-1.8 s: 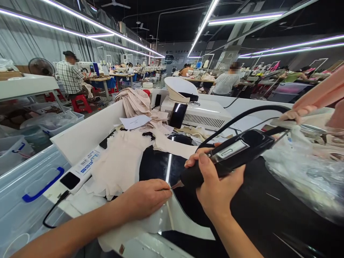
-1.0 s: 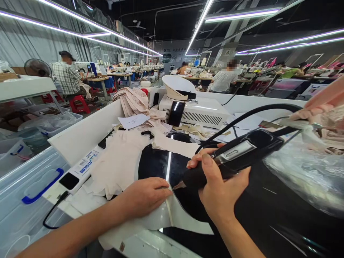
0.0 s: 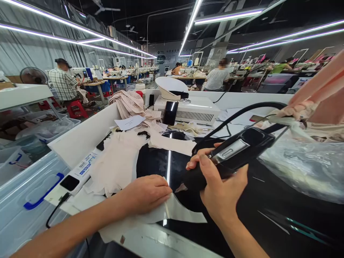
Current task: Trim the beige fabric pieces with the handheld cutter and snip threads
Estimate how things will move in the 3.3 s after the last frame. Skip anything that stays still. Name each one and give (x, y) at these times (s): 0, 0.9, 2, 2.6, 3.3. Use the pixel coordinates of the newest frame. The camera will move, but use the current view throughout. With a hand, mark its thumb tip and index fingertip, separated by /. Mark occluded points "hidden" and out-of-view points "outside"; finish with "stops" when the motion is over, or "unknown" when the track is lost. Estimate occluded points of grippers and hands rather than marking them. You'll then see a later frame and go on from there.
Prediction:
black handheld cutter: (230, 155) (226, 160) (285, 194) (255, 181) (241, 172)
curved beige fabric piece: (155, 214) (153, 212) (150, 198) stops
left hand: (169, 195)/(170, 196) (166, 201)/(169, 200) (176, 216)/(178, 215) stops
right hand: (197, 151)/(213, 154) (192, 154)/(210, 155) (224, 180)/(256, 176) (210, 172)/(236, 167) (200, 164)/(219, 167)

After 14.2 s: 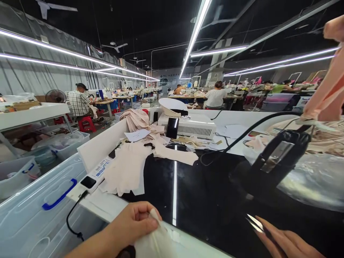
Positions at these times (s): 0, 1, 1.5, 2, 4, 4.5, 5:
curved beige fabric piece: (155, 242) (165, 201) (170, 174) (177, 159) (175, 155) stops
curved beige fabric piece: hidden hidden hidden hidden (157, 202) (154, 200) (160, 179)
left hand: (161, 223)/(157, 222) (165, 190)/(163, 197) (169, 152)/(158, 162) (163, 147)/(159, 147) (172, 179)/(160, 184) (168, 176)/(158, 183) (165, 169)/(163, 176)

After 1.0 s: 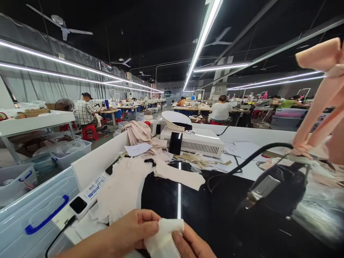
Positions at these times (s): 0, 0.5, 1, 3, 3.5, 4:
curved beige fabric piece: (163, 239) (170, 200) (179, 178) (176, 177) stops
curved beige fabric piece: hidden hidden hidden (153, 239) (150, 236) (159, 206)
left hand: (162, 225)/(161, 230) (169, 173)/(158, 182) (164, 163)/(160, 162) (172, 210)/(159, 213) (167, 204)/(156, 211) (165, 194)/(162, 202)

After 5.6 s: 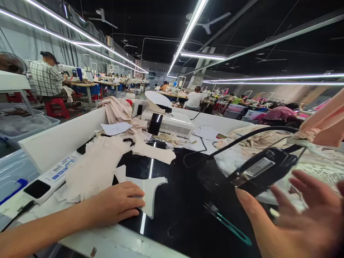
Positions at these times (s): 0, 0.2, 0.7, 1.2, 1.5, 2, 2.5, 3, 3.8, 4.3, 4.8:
black handheld cutter: (255, 172) (250, 173) (238, 177) (218, 191) (207, 191) (199, 190) (196, 188) (193, 187) (190, 186) (192, 186) (187, 183)
left hand: (139, 211)/(144, 208) (139, 214)/(146, 210) (141, 214)/(147, 213) (149, 225)/(145, 222) (153, 223)/(147, 228) (155, 221)/(151, 226) (155, 219)/(154, 224) (156, 221)/(156, 225) (151, 210)/(155, 220) (150, 212)/(155, 219) (148, 211)/(152, 220)
right hand: (231, 182)/(302, 165) (218, 171)/(238, 163) (206, 171)/(219, 172) (204, 190)/(217, 175) (194, 188)/(208, 176) (187, 190)/(201, 176) (186, 184)/(203, 173) (184, 184)/(201, 173) (183, 184)/(201, 173) (184, 185)/(201, 174) (182, 183)/(199, 172)

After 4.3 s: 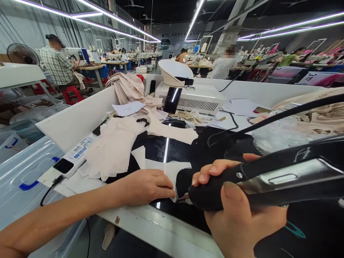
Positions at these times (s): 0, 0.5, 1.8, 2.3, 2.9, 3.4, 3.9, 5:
black handheld cutter: (271, 181) (266, 177) (260, 171) (256, 171) (273, 180) (304, 165) (286, 164) (284, 164)
curved beige fabric piece: (163, 169) (162, 169) (162, 169) (161, 169) (163, 179) (152, 193) stops
left hand: (170, 191)/(175, 197) (167, 190)/(172, 198) (167, 191)/(171, 200) (168, 191)/(171, 199) (158, 192)/(165, 206) (174, 195)/(182, 199) (181, 200)/(183, 194) (179, 200)/(183, 194)
right hand: (220, 170)/(246, 156) (217, 167)/(242, 153) (211, 162)/(237, 153) (210, 162)/(236, 153) (222, 174)/(244, 158) (247, 154)/(264, 159) (227, 154)/(256, 158) (228, 155)/(253, 160)

